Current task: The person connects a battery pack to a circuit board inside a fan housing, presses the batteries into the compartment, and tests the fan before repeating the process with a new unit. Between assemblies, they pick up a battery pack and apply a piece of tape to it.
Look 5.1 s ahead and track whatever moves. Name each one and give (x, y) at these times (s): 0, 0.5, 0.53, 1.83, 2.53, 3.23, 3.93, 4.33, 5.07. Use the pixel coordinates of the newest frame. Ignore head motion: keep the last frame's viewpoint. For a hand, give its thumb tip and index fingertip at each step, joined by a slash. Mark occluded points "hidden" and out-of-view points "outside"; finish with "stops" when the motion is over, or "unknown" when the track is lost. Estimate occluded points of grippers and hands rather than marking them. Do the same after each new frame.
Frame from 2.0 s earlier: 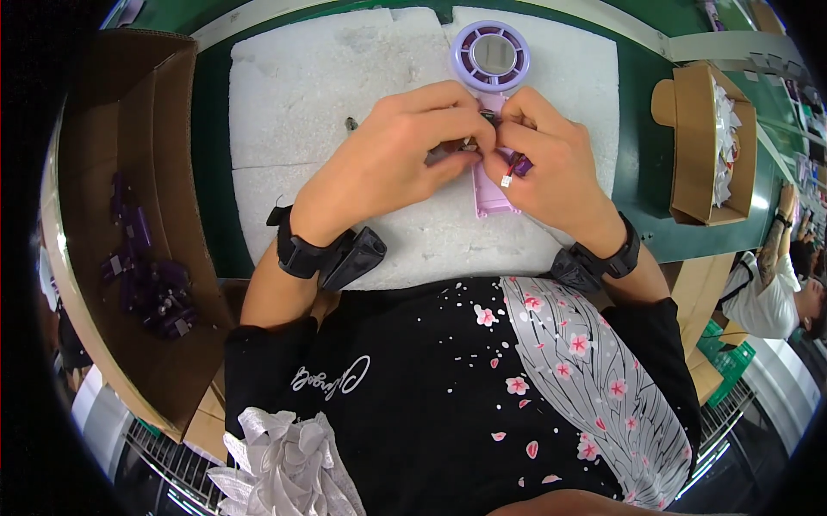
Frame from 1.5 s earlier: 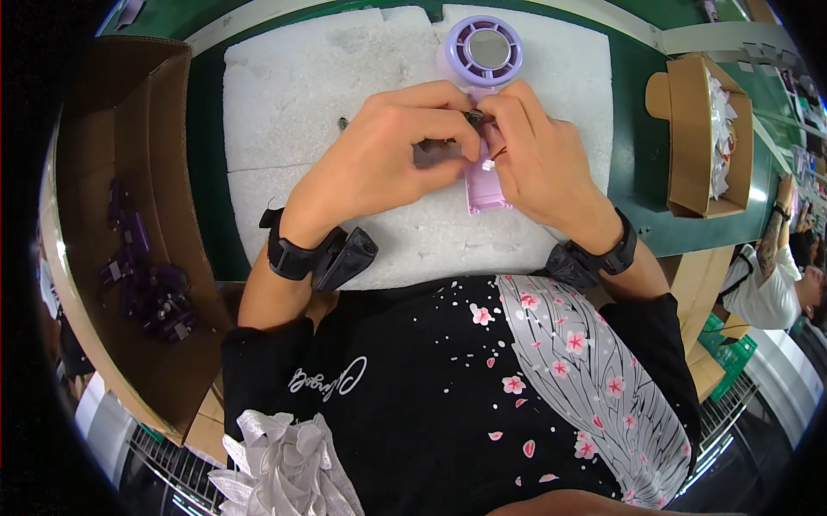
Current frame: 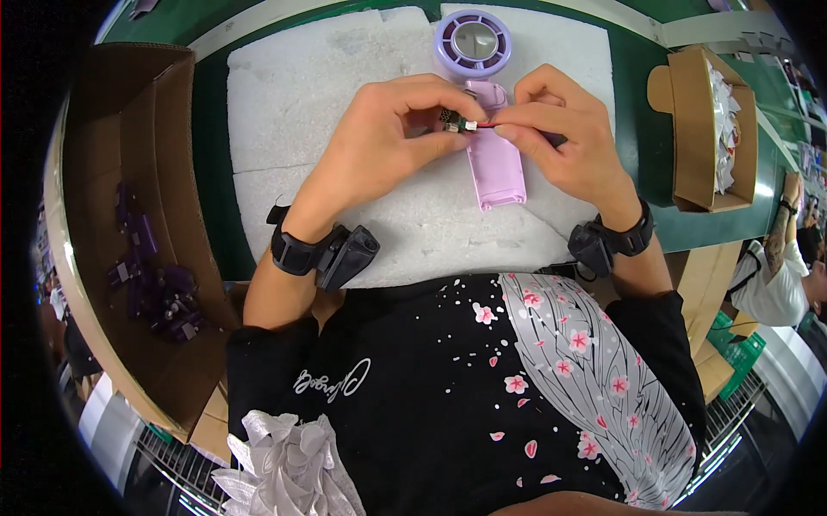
purple battery pack: (550, 138) (545, 136) (545, 136) (547, 137) (541, 131) (534, 125) (531, 123) (535, 121) (545, 128)
small green circuit board: (454, 121) (459, 116) (459, 115) (459, 111) (473, 111) (485, 110) (485, 108) (484, 106) (485, 120)
left hand: (464, 144)/(474, 124) (460, 146)/(472, 118) (459, 146)/(471, 119) (459, 138)/(463, 99) (450, 131)/(466, 90) (452, 127)/(467, 100) (455, 122)/(467, 100) (451, 124)/(467, 98) (474, 140)/(482, 96)
right hand: (502, 133)/(499, 121) (499, 135)/(497, 123) (499, 135)/(497, 123) (497, 136)/(494, 121) (492, 136)/(494, 128) (488, 127)/(499, 90) (487, 123)/(494, 86) (494, 120)/(496, 86) (511, 130)/(511, 109)

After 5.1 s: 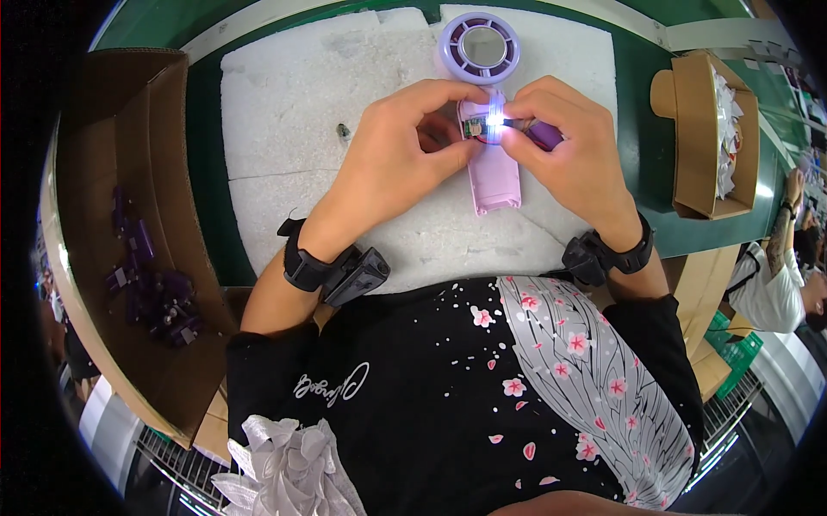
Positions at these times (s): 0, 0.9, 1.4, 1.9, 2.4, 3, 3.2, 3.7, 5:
lilac handheld fan with open pink handle: (486, 93) (486, 93) (486, 93) (486, 93) (484, 92) (482, 84) (481, 80) (465, 89) (449, 77)
purple battery pack: (545, 134) (538, 147) (544, 125) (539, 132) (533, 135) (543, 170) (547, 164) (544, 175) (530, 141)
small green circuit board: (485, 125) (485, 124) (486, 125) (492, 125) (492, 123) (485, 115) (491, 117) (494, 121) (450, 111)
left hand: (473, 145)/(482, 101) (473, 138)/(483, 100) (467, 119)/(489, 104) (471, 124)/(494, 106) (469, 122)/(488, 102) (462, 122)/(487, 99) (461, 129)/(486, 104) (446, 136)/(483, 114) (432, 128)/(462, 94)
right hand: (510, 135)/(511, 114) (504, 137)/(503, 117) (503, 120)/(514, 104) (493, 141)/(513, 119) (485, 142)/(509, 115) (507, 117)/(493, 86) (512, 125)/(493, 89) (512, 129)/(493, 87) (514, 174)/(491, 118)

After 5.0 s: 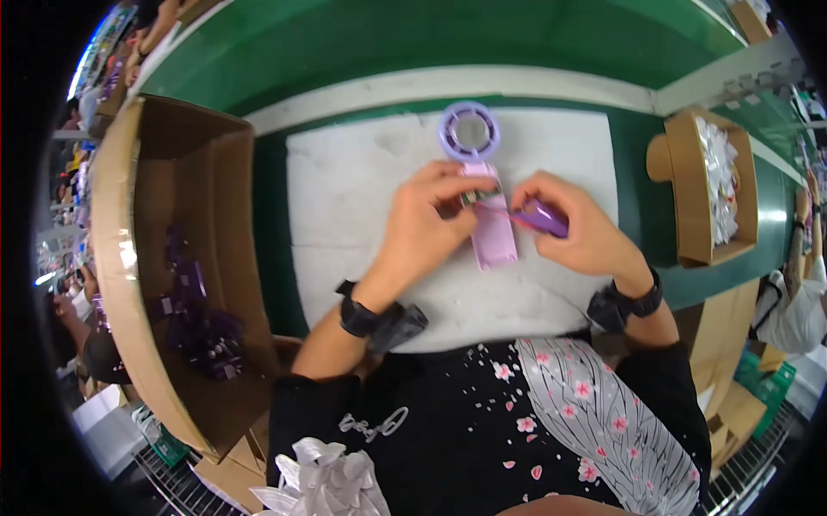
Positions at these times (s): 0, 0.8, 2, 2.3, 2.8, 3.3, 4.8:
purple battery pack: (544, 218) (545, 200) (496, 225) (496, 223) stops
left hand: (464, 210)/(488, 181) (484, 204)/(492, 175) (467, 193)/(487, 167) (470, 191)/(489, 169) (467, 194)/(491, 170) (471, 195)/(487, 172) (488, 220)/(493, 172)
right hand: (532, 246)/(511, 200) (566, 236)/(527, 170) (506, 258)/(491, 206) (512, 254)/(494, 212) (513, 253)/(498, 216) (509, 254)/(496, 214) (497, 227)/(498, 190)

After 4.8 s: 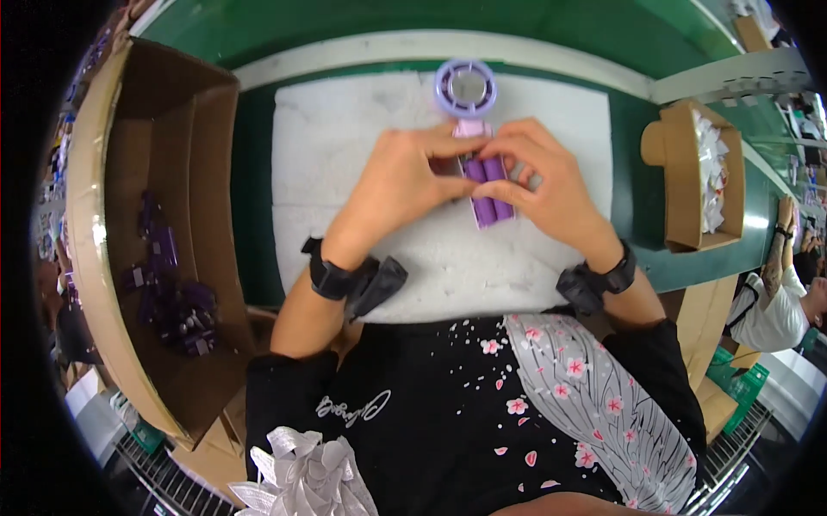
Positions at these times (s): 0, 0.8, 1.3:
lilac handheld fan with open pink handle: (472, 128) (502, 136) (493, 36)
purple battery pack: (488, 188) (511, 198) (506, 75)
left hand: (476, 189)/(483, 139) (500, 186)/(513, 143) (446, 118)/(437, 66)
right hand: (484, 196)/(488, 158) (515, 220)/(510, 180) (515, 113)/(505, 59)

